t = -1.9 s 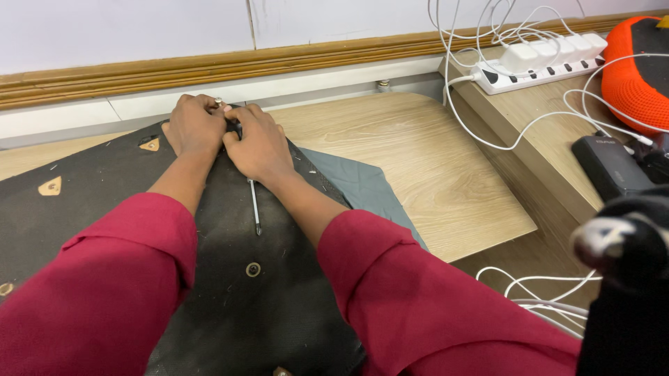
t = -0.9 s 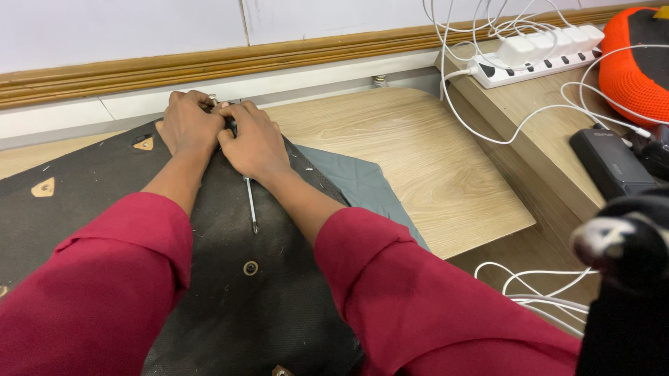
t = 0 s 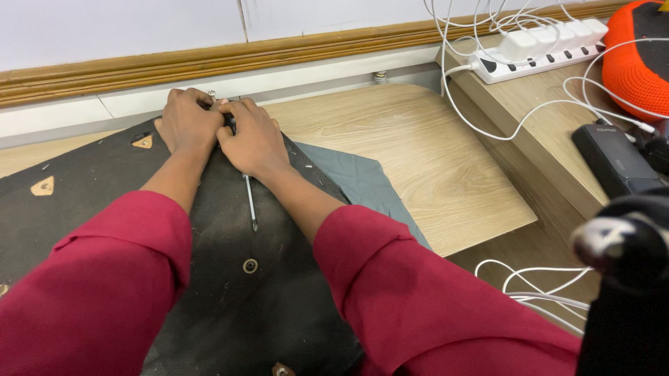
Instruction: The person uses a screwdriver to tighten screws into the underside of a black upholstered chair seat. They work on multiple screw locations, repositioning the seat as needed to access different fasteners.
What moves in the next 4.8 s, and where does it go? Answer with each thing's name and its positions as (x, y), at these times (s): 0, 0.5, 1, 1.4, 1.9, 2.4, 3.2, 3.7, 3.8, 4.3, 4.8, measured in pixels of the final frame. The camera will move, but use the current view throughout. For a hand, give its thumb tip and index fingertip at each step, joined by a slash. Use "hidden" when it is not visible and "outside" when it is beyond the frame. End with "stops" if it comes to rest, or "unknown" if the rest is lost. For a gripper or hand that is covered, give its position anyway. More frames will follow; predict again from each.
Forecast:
red and black screwdriver: (247, 178) (247, 178) (247, 178) (247, 178) (247, 178) (247, 178) (247, 178) (247, 178) (247, 178) (271, 183) (282, 182)
short metal screw: (211, 95) (212, 93) (211, 92) (209, 92) (208, 92) (210, 93) (210, 92) (195, 97) (209, 105) (285, 146) (285, 146)
left hand: (225, 104)/(210, 108) (220, 105)/(212, 100) (221, 103)/(210, 106) (222, 101)/(209, 108) (219, 102)/(210, 107) (222, 104)/(212, 108) (225, 100)/(211, 107) (214, 96)/(205, 103) (213, 100)/(205, 105) (192, 108)/(189, 109) (233, 144)/(203, 106)
right hand: (225, 130)/(223, 108) (227, 129)/(223, 106) (225, 130)/(224, 109) (224, 128)/(223, 108) (224, 130)/(223, 109) (225, 130)/(224, 109) (226, 129)/(225, 109) (226, 129)/(225, 111) (228, 128)/(227, 110) (258, 133)/(260, 113) (275, 145)/(282, 123)

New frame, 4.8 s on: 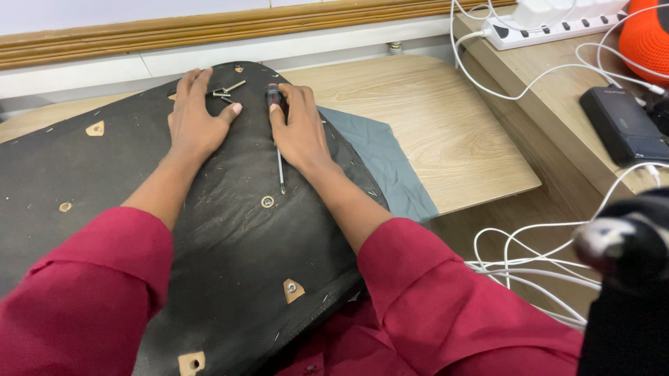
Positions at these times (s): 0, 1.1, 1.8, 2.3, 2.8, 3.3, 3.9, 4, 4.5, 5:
black upholstered chair seat: (186, 217) (187, 212) (205, 197) (200, 194) (194, 196) stops
red and black screwdriver: (277, 136) (296, 121) (296, 121) (296, 121) (296, 121) (317, 91) (332, 84) (329, 86) (307, 95) (301, 82)
dark metal screw: (227, 100) (227, 100) (227, 100) (227, 100) (227, 100) hidden hidden hidden hidden (247, 108)
left hand: (235, 109)/(206, 70) (155, 89)/(123, 103) (215, 107)/(192, 89) (210, 104)/(190, 84) (215, 106)/(199, 82) (273, 110)/(262, 67) (274, 91)/(278, 89) (266, 92)/(271, 90) (245, 119)/(245, 109) (250, 127)/(253, 116)
right hand: (275, 108)/(283, 87) (308, 107)/(331, 115) (329, 103)/(354, 104) (314, 103)/(351, 103) (301, 100)/(327, 91) (284, 111)/(304, 72) (300, 90)/(323, 64) (297, 90)/(324, 65) (318, 76)/(334, 70) (320, 75)/(354, 62)

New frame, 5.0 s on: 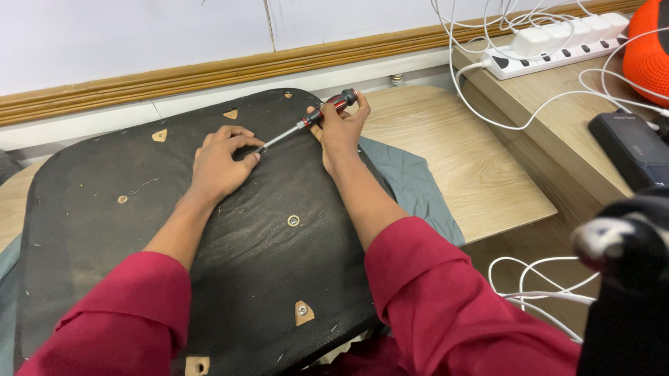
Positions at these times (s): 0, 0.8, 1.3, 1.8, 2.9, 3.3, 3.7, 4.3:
red and black screwdriver: (308, 121) (270, 84) (252, 79) (229, 78) (223, 84) (227, 79) (233, 77) (245, 80)
dark metal screw: (259, 151) (252, 146) (247, 145) (242, 144) (238, 145) (240, 144) (243, 143) (248, 145)
left hand: (258, 157)/(261, 146) (259, 152)/(257, 145) (260, 153)/(256, 147) (261, 152)/(254, 147) (260, 153)/(252, 146) (256, 153)/(252, 146) (239, 145)/(246, 142) (232, 145)/(243, 144)
right hand: (324, 106)/(355, 92) (280, 61)/(304, 21) (267, 53)/(278, 8) (235, 42)/outside (225, 50)/(226, 9) (224, 71)/(230, 6) (235, 77)/(239, 6) (249, 80)/(254, 9)

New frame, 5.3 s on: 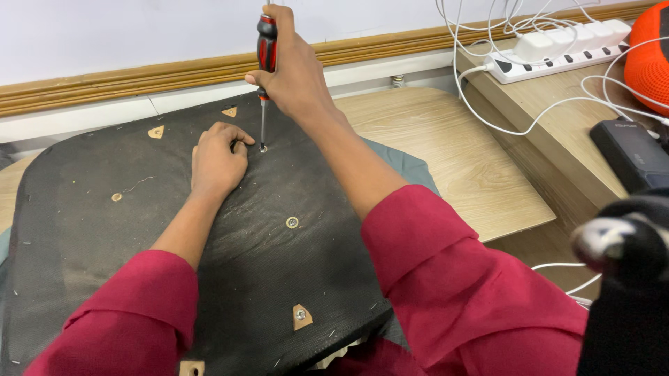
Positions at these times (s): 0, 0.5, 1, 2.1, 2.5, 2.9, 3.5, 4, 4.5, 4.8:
red and black screwdriver: (264, 82) (260, 81) (256, 81) (253, 82) (255, 83) (244, 83) (243, 82) (249, 84) (254, 83) (257, 81)
right hand: (248, 77)/(270, 7) (244, 73)/(263, 4) (243, 78)/(258, 3) (238, 75)/(246, 3) (254, 80)/(252, 5) (240, 81)/(231, 8) (237, 86)/(233, 7) (234, 87)/(236, 8) (249, 82)/(248, 1) (250, 77)/(258, 3)

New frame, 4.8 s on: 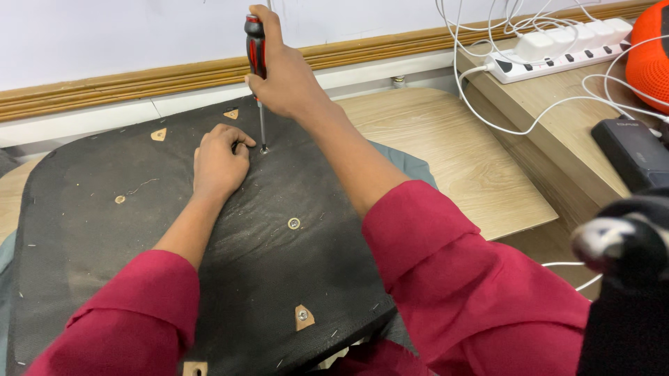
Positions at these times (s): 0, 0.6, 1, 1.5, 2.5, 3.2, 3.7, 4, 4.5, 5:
red and black screwdriver: (257, 82) (243, 85) (245, 84) (250, 85) stops
left hand: (242, 146)/(250, 146) (243, 147)/(251, 148) (244, 147)/(251, 148) (244, 147)/(251, 148) (245, 147)/(251, 148) (245, 148)/(251, 148) (245, 146)/(252, 147) (244, 146)/(252, 146) (252, 148)/(256, 147) (260, 154)/(258, 149)
right hand: (250, 78)/(257, 4) (239, 87)/(231, 11) (244, 87)/(233, 13) (246, 68)/(238, 10) (237, 80)/(235, 17) (255, 82)/(242, 19) (242, 82)/(239, 14) (248, 83)/(240, 15) (246, 80)/(248, 11) (238, 79)/(246, 14)

